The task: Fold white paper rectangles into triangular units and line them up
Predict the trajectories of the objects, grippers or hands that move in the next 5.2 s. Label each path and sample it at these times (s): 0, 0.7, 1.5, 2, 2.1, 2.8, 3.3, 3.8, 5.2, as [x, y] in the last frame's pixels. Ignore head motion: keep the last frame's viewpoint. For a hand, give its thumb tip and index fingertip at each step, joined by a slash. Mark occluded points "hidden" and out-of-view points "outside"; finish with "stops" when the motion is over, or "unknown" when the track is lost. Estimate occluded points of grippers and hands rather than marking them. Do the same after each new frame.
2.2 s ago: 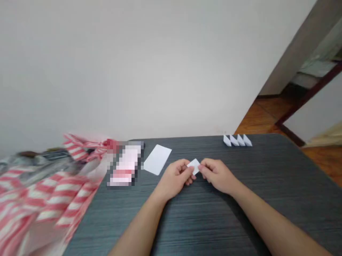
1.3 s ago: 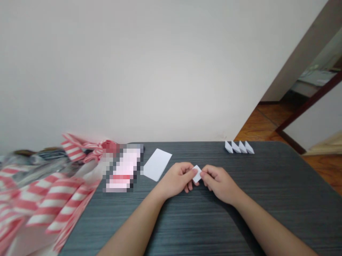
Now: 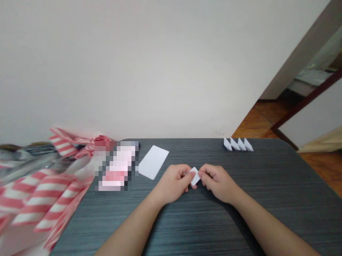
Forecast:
left hand: [196, 173]/[195, 185] [195, 169]/[195, 177] [192, 166]/[193, 178] [198, 176]/[198, 178] [199, 178]/[198, 179] [196, 171]/[193, 180] [196, 171]/[193, 181] [197, 171]/[194, 181] [198, 174]/[198, 183]
right hand: [199, 174]/[202, 183] [201, 172]/[204, 182] [199, 177]/[197, 175] [201, 171]/[202, 175] [201, 171]/[202, 175] [200, 173]/[200, 177] [199, 173]/[201, 179] [199, 173]/[203, 183] [199, 174]/[202, 185]

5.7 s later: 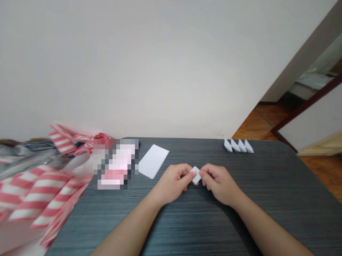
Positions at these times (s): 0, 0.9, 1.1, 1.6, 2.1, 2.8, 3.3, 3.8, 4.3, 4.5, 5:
right hand: [200, 173]/[202, 183] [201, 172]/[205, 183] [202, 171]/[205, 182] [201, 173]/[201, 181] [201, 172]/[204, 183] [199, 175]/[201, 184] [199, 175]/[202, 185] [201, 172]/[204, 181] [204, 172]/[196, 166] [202, 175]/[197, 175] [199, 174]/[194, 173]

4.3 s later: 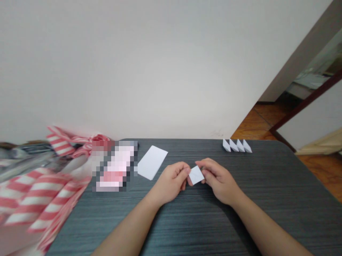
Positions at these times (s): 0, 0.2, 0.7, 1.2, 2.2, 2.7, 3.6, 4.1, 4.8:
left hand: [192, 168]/[192, 181] [193, 171]/[193, 182] [194, 171]/[193, 183] [193, 171]/[192, 181] [194, 170]/[193, 183] [195, 170]/[193, 182] [197, 174]/[196, 186] stops
right hand: [204, 172]/[195, 166] [202, 175]/[196, 175] [199, 174]/[194, 173] [199, 174]/[195, 169] [198, 176]/[195, 179] [198, 177]/[194, 183] [199, 174]/[198, 175] [199, 172]/[199, 179] [199, 173]/[201, 182]

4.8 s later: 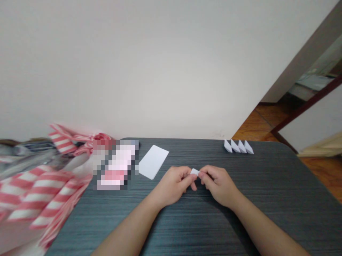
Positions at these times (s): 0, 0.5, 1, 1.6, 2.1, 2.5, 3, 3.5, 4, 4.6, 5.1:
left hand: [197, 175]/[195, 189] [196, 175]/[195, 188] [195, 175]/[195, 185] [196, 172]/[194, 182] [195, 172]/[194, 182] [194, 172]/[194, 182] [196, 173]/[196, 179] [195, 173]/[194, 184] [196, 175]/[195, 187] [195, 172]/[193, 183] [195, 172]/[192, 181]

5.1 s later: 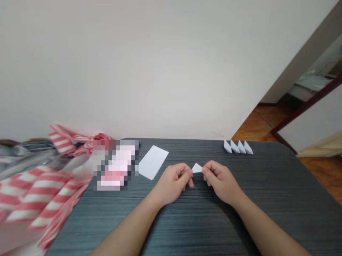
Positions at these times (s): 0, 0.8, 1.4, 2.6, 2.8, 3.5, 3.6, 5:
small folded white paper: [197, 169] [195, 175] [197, 179] [196, 176] [196, 175] stops
left hand: [194, 172]/[192, 181] [194, 173]/[193, 185] [197, 175]/[197, 180] [198, 179]/[197, 183] [197, 175]/[200, 178] [197, 175]/[197, 167] [198, 176]/[196, 167] [196, 178]/[194, 189]
right hand: [204, 169]/[205, 177] [200, 176]/[201, 183] [202, 174]/[204, 183] [198, 176]/[198, 175] [200, 175]/[195, 171] [200, 176]/[194, 176] [199, 176]/[195, 176] [198, 175]/[199, 179]

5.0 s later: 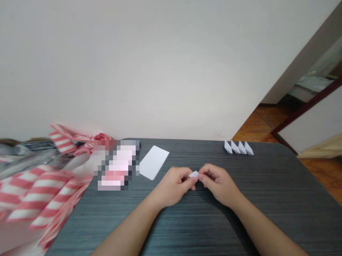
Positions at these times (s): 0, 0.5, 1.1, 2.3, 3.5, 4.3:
left hand: [197, 179]/[194, 190] [198, 175]/[197, 184] [197, 174]/[197, 180] [196, 175]/[194, 187] [196, 174]/[195, 185] [191, 167]/[192, 171]
right hand: [199, 176]/[200, 180] [200, 176]/[201, 183] [199, 176]/[202, 184] [199, 176]/[202, 184] [198, 176]/[200, 183] [204, 169]/[202, 172]

